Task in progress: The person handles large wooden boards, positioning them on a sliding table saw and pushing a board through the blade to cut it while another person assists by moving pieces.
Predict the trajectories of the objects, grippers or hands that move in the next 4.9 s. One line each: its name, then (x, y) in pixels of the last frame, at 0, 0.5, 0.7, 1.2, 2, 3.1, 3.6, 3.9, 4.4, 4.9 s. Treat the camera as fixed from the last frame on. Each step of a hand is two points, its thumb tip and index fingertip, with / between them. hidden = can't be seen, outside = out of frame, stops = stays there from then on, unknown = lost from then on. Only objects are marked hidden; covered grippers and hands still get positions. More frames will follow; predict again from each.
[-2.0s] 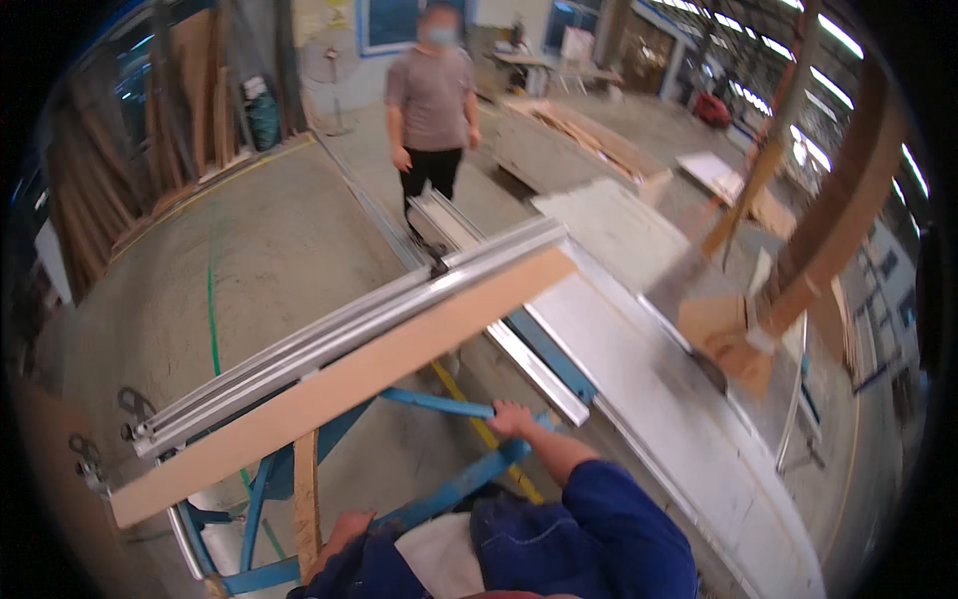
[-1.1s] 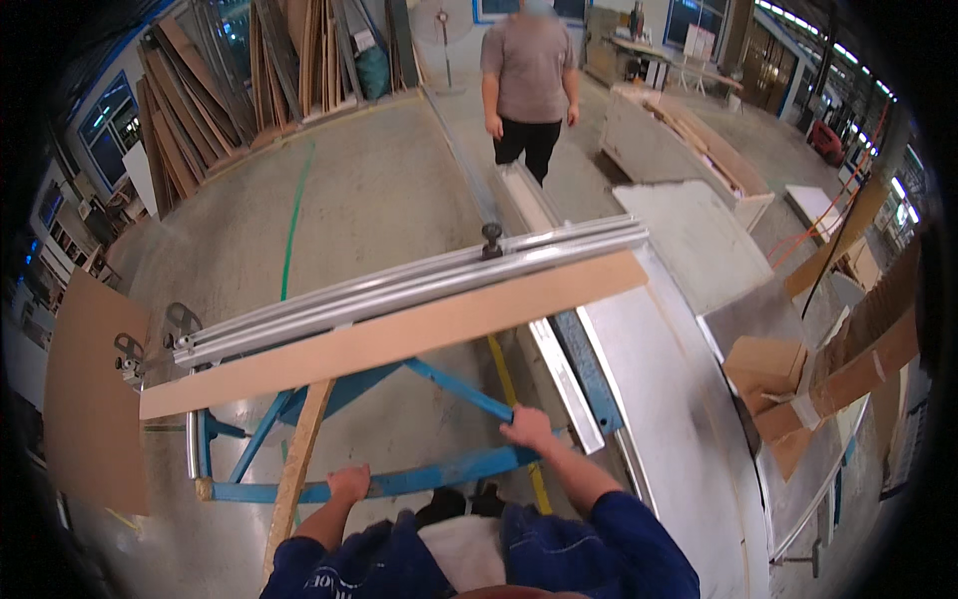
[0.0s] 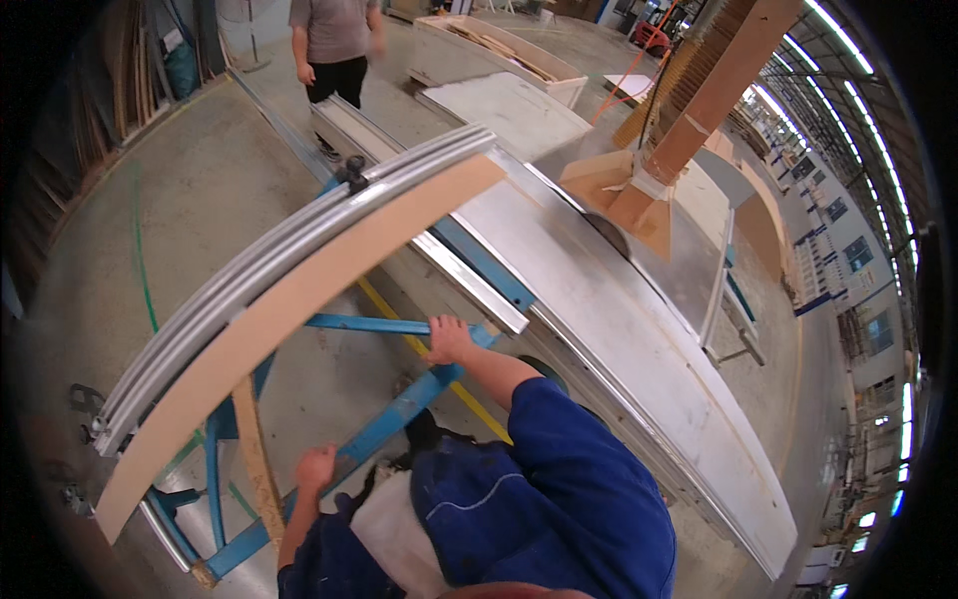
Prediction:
long tan wooden board: (292, 297) (292, 297) (292, 297) (292, 297) (292, 297) (292, 297) (316, 326) (314, 324) (370, 291) (384, 276)
left hand: (333, 452)/(329, 463) (336, 446)/(337, 461) (332, 453)/(331, 463) (330, 462)/(327, 472) (361, 463)/(340, 460) (330, 461)/(330, 473) (262, 360)/(274, 351) (269, 353)/(279, 340) (314, 327)/(323, 324) (299, 331)/(307, 329)
right hand: (425, 358)/(434, 321) (431, 353)/(441, 327) (428, 353)/(441, 331) (434, 365)/(440, 333) (435, 365)/(446, 324) (443, 384)/(450, 352) (422, 295)/(414, 285) (408, 253)/(401, 238) (420, 237)/(419, 226) (432, 220)/(435, 211)

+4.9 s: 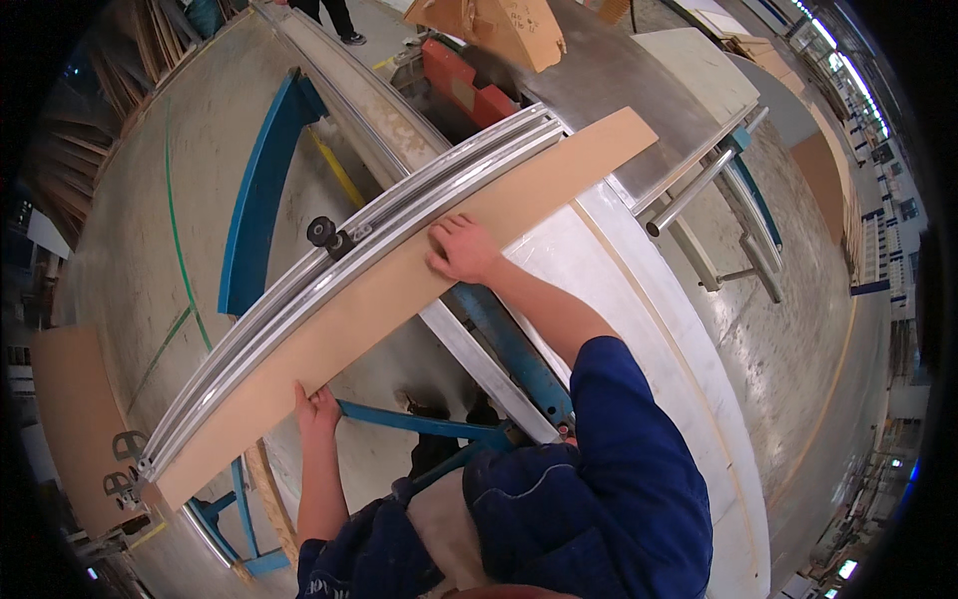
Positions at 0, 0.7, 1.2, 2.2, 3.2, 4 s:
long tan wooden board: (392, 289) (409, 290) (407, 281) (408, 282) (408, 262) (399, 258)
sliding saw table with aluminum fence and blue frame: (486, 317) (486, 317) (479, 309) (481, 305) (483, 298) (464, 272)
left hand: (292, 384)/(302, 375) (292, 300)/(289, 293) (301, 272)/(291, 272) (305, 274)/(292, 269) (296, 262)/(288, 266) (291, 246)/(281, 247)
right hand: (430, 256)/(436, 237) (456, 238)/(455, 220) (463, 237)/(456, 223) (450, 245)/(446, 220) (446, 239)/(447, 218) (432, 219)/(431, 198)

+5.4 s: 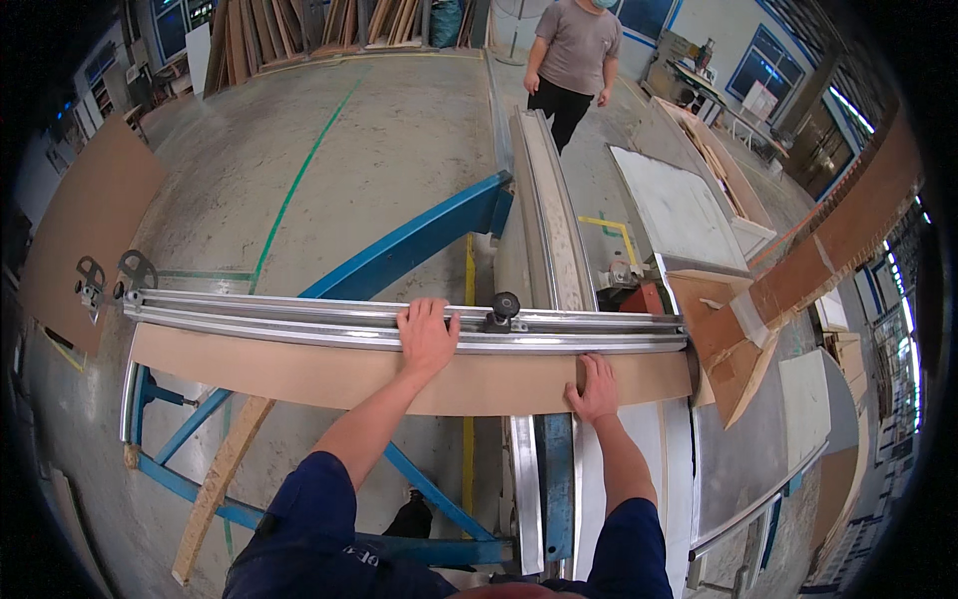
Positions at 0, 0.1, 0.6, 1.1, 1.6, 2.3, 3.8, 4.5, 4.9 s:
long tan wooden board: (427, 382) (426, 383) (455, 384) (438, 400) (448, 425) (484, 437) (557, 444) (555, 443) (525, 447)
sliding saw table with aluminum fence and blue frame: (555, 446) (555, 446) (548, 445) (550, 471) (543, 510) (543, 510) (549, 509) (553, 505) (550, 516)
left hand: (455, 318)/(444, 305) (453, 319)/(442, 305) (445, 322)/(434, 308) (444, 356)/(441, 336) (308, 427)/(317, 427) (405, 440)/(416, 438) (435, 358)/(420, 358) (430, 360)/(416, 358) (433, 367)/(421, 364)
right hand: (571, 384)/(584, 356) (570, 386)/(583, 358) (564, 390)/(576, 362) (566, 411)/(579, 383) (567, 430)/(579, 413) (517, 449)/(529, 430) (570, 444)/(578, 430) stops

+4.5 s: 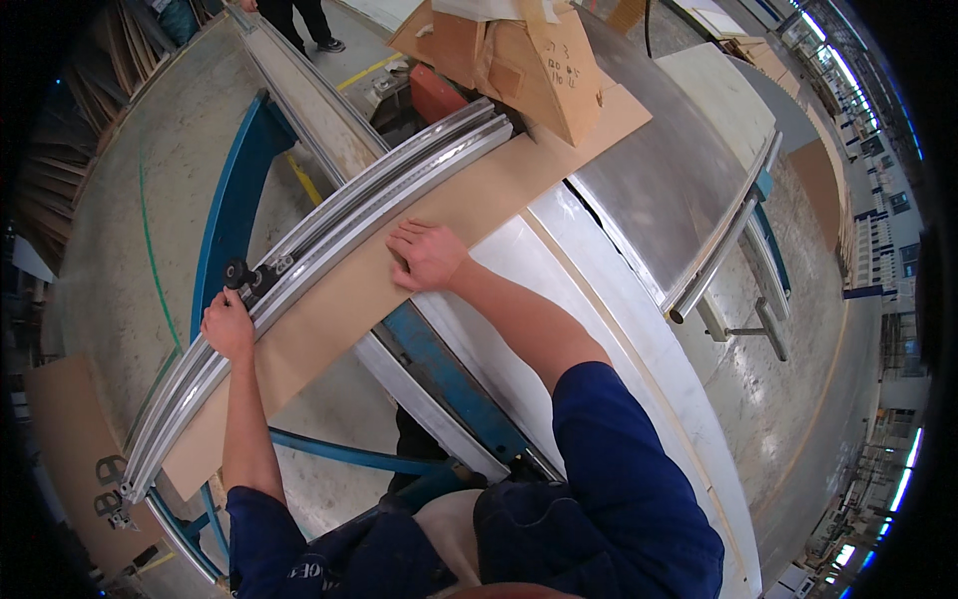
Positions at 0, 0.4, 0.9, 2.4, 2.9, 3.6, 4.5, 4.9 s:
long tan wooden board: (382, 273) (351, 297) (311, 331) (328, 323) (394, 279) (422, 249) (424, 243) (408, 259)
sliding saw table with aluminum fence and blue frame: (422, 340) (422, 355) (408, 352) (425, 372) (425, 372) (418, 357) (420, 348) (421, 349)
left hand: (229, 288)/(227, 298) (226, 290)/(225, 298) (229, 291)/(230, 297) (206, 435)/(215, 421) (317, 383)/(333, 381) (229, 287)/(230, 299) (222, 294)/(223, 304) (223, 296)/(223, 306)
right hand: (397, 263)/(400, 246) (399, 261)/(400, 244) (406, 259)/(395, 224) (385, 287)/(385, 264) (391, 293)/(387, 262) (411, 269)/(403, 241) stops

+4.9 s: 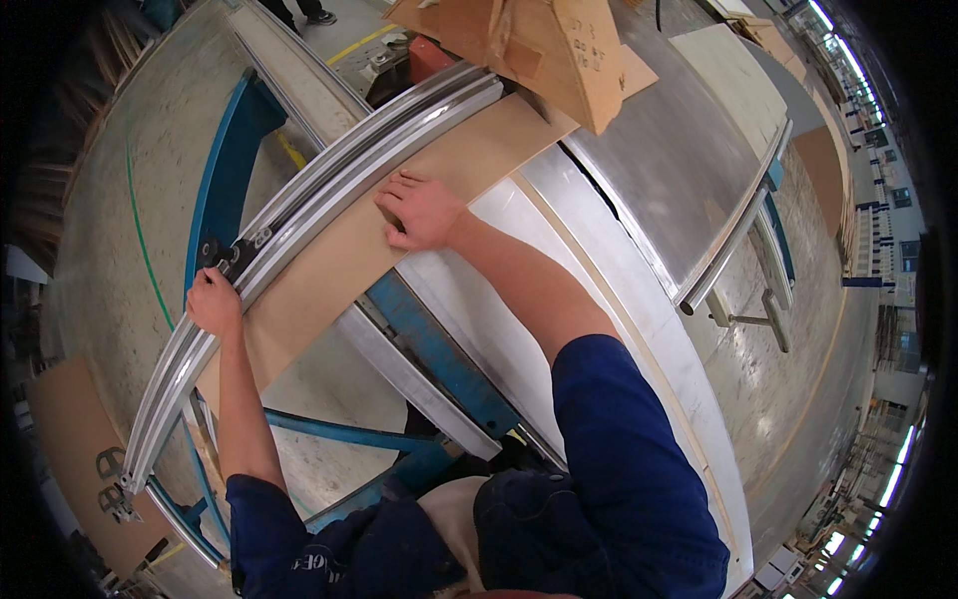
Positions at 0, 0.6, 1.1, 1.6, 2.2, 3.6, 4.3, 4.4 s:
long tan wooden board: (392, 219) (338, 261) (351, 291) (441, 363) (587, 362) (664, 334) (657, 317) (656, 315)
sliding saw table with aluminum fence and blue frame: (407, 311) (403, 311) (406, 329) (429, 333) (448, 384) stops
left hand: (209, 267)/(210, 278) (211, 262)/(211, 269) (217, 264)/(212, 266) (245, 316)/(226, 301) (547, 361)/(541, 323) (607, 312)/(616, 276) stops
right hand: (390, 228)/(383, 201) (395, 217)/(380, 182) (408, 273)/(395, 215) (518, 394)/(513, 327) (609, 437)/(652, 403) (694, 473)/(700, 471) (694, 466)/(687, 478) (692, 467)/(686, 477)

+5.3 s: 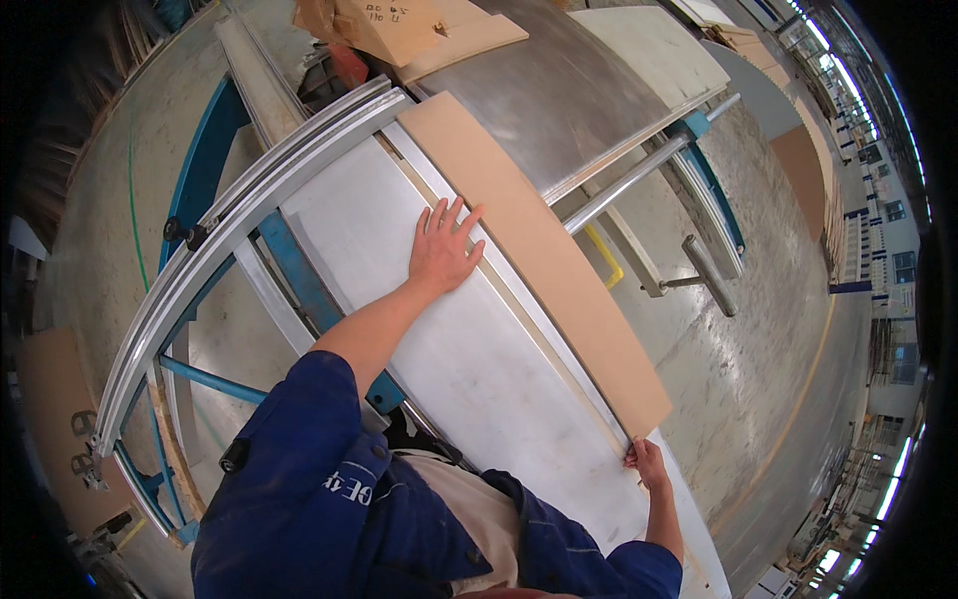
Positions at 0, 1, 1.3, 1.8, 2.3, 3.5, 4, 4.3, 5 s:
long tan wooden board: (546, 247) (540, 244) (537, 237) (541, 237) (539, 235) (544, 240) (535, 230) (542, 236) (525, 228)
sliding saw table with aluminum fence and blue frame: (337, 314) (344, 297) (351, 305) (338, 285) (338, 291) (339, 285) (336, 278) (339, 275) (324, 270)
right hand: (638, 437)/(631, 453) (635, 403)/(632, 420) (628, 374)/(627, 396) (624, 365)/(623, 387) (621, 362)/(621, 384) (616, 352)/(614, 372) (616, 347)/(616, 368) (618, 347)/(619, 367) (608, 333)/(611, 353)

